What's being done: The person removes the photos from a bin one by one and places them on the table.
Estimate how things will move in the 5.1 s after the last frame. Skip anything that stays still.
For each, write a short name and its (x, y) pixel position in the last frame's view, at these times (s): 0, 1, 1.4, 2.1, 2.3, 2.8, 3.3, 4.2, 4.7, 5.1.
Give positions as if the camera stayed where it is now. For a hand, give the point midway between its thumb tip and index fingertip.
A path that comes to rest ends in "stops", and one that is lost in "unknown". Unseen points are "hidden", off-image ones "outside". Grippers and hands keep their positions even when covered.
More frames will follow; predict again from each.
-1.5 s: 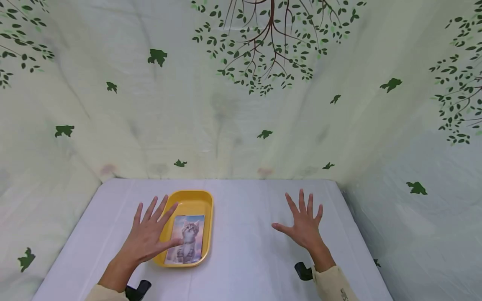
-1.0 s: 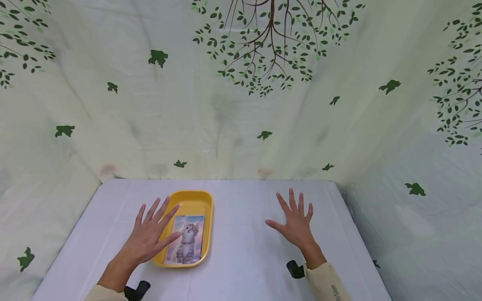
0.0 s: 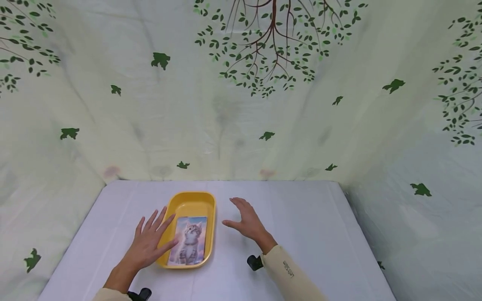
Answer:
pastel kitten photo: (188, 241) (188, 241) (188, 241) (188, 241) (187, 242) (187, 242) (186, 242) (185, 242) (191, 230) (205, 214)
left hand: (169, 228) (166, 238) stops
right hand: (219, 210) (188, 222) (184, 223) (176, 221) (178, 220) (179, 222) (177, 222) (177, 221) (188, 208) (207, 192)

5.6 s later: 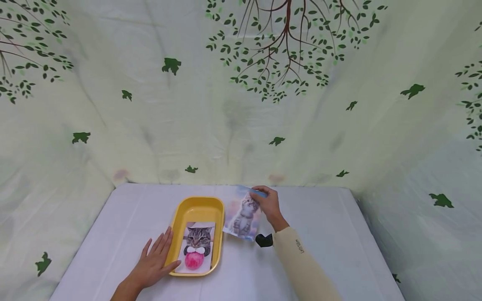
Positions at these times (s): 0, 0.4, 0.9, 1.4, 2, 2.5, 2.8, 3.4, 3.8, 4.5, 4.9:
pastel kitten photo: (246, 215) (247, 223) (242, 226) stops
right hand: (243, 191) (242, 201) (234, 207) (232, 207) (236, 204) (211, 209) (195, 218) (182, 223) (188, 226) (184, 228) (182, 228)

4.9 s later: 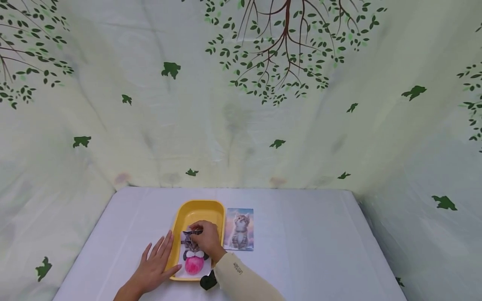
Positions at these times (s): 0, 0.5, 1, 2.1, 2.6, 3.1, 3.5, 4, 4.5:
photo of tabby cat with pink ball: (195, 253) (195, 254) (194, 251) (194, 252) (195, 253) (195, 252) (196, 251) (202, 241) (231, 219)
right hand: (182, 231) (186, 235) (186, 232) (187, 233) (185, 232) (185, 234) (189, 233) (200, 219) (231, 197)

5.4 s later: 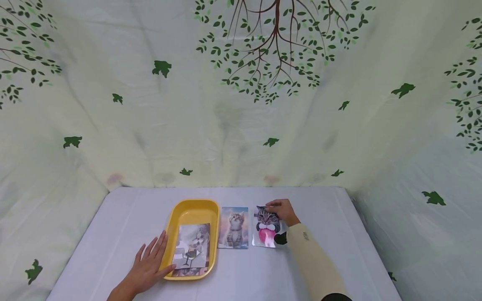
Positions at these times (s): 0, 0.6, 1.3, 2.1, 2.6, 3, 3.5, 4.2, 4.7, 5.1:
right hand: (259, 207) (255, 208) (232, 209) (186, 222) (181, 225) (183, 225) (181, 228) (178, 232) (180, 231) (179, 236)

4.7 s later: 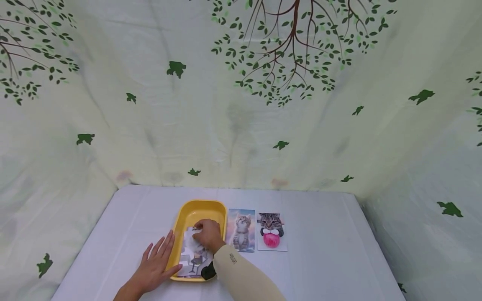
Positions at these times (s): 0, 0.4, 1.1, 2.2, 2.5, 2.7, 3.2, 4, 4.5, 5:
grey illustrated character photo: (196, 251) (195, 253) (195, 256) (197, 246) (211, 231) (228, 226) (275, 229) (306, 235) (303, 233) (303, 232)
right hand: (187, 231) (186, 236) (187, 237) (194, 222) (214, 208) (229, 204) (268, 207) (295, 215) (291, 214) (292, 213)

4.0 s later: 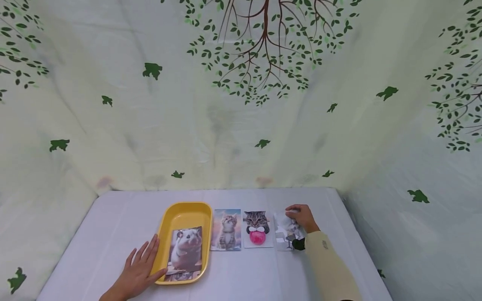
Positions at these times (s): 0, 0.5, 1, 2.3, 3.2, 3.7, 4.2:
right hand: (279, 212) (275, 211) (276, 210) (187, 225) (174, 231) (176, 232) (174, 235)

